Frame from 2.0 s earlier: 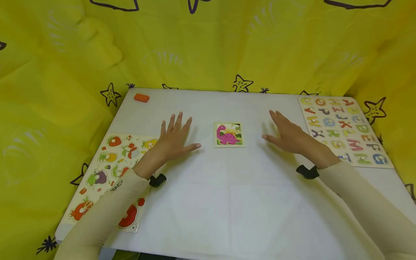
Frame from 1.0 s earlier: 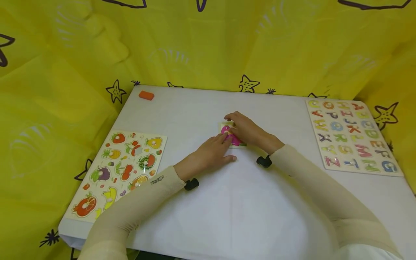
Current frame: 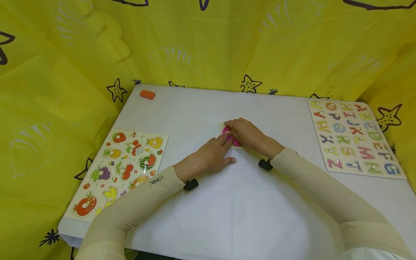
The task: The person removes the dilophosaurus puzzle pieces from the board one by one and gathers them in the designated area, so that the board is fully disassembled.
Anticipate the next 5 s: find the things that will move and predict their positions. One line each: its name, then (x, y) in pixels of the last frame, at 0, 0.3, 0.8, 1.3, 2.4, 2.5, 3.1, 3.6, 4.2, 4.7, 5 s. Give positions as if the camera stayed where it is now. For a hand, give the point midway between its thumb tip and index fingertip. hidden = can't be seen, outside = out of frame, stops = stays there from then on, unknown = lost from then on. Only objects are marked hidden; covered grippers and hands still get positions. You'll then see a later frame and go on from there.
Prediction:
puzzle piece with pink dinosaur head: (226, 129) (226, 129) (226, 129) (225, 129) (233, 121) (243, 117) (269, 121) stops
right hand: (230, 129) (229, 127) (228, 127) (228, 127) (238, 117) (247, 114) (274, 117) (272, 119) (270, 118) (245, 122) (237, 128)

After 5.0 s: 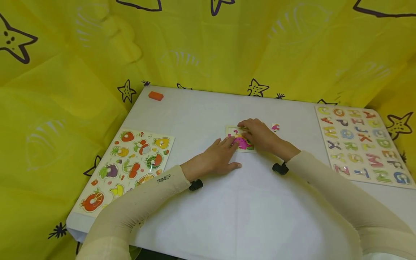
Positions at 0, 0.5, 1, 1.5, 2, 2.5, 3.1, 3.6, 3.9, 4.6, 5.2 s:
white puzzle piece with pink spots: (237, 131) (236, 131) (237, 132) (238, 131) (239, 131) (240, 130) (271, 117) (292, 127) stops
right hand: (243, 131) (244, 132) (243, 131) (244, 132) (244, 131) (245, 129) (278, 116) (300, 123) (298, 125) (290, 122) (251, 131)

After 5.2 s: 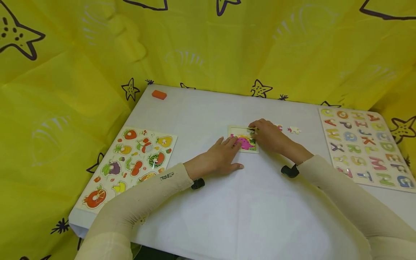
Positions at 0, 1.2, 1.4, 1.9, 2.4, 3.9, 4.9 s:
puzzle piece with green leaves: (251, 131) (251, 132) (251, 132) (251, 132) (252, 132) (312, 131) (306, 128)
right hand: (254, 131) (253, 132) (253, 133) (254, 133) (254, 132) (321, 126) (304, 124)

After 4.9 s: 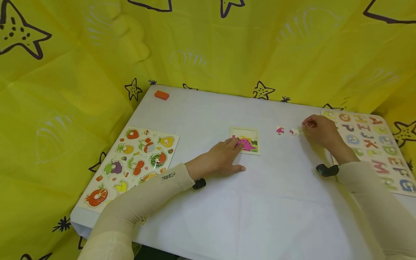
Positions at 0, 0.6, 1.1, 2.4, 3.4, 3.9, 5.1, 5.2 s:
puzzle piece with pink dinosaur neck: (235, 137) (235, 137) (236, 138) (237, 137) (249, 128) (279, 130) (279, 138) (280, 139)
right hand: (306, 126) (248, 134) (242, 138) (241, 137) (256, 127) (285, 129) (283, 135) (280, 133)

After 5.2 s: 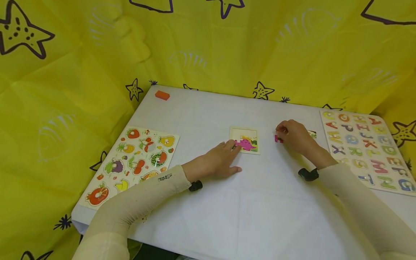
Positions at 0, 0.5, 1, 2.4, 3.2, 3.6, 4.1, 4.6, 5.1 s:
pink and yellow puzzle piece: (245, 141) (245, 141) (244, 139) (246, 140) (276, 132) (299, 141) (296, 144) stops
right hand: (279, 133) (252, 136) (248, 138) (249, 137) (284, 129) (308, 137) (303, 140) (301, 137) (273, 136)

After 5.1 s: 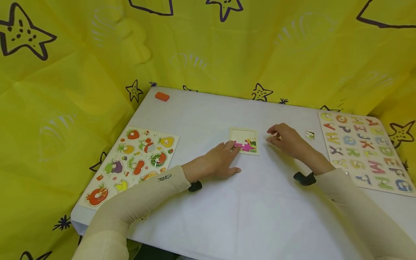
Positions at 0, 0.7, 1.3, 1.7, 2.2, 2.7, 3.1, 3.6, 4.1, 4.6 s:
green and yellow puzzle piece: (252, 142) (252, 142) (252, 141) (252, 141) (251, 141) (256, 137) (292, 141) (310, 146) stops
left hand: (243, 159) (244, 159) (244, 159) (248, 160) (252, 160) (252, 160) stops
right hand: (272, 137) (256, 141) (255, 141) (255, 141) (256, 139) (262, 136) (298, 138) (318, 144) (316, 144) (273, 137)

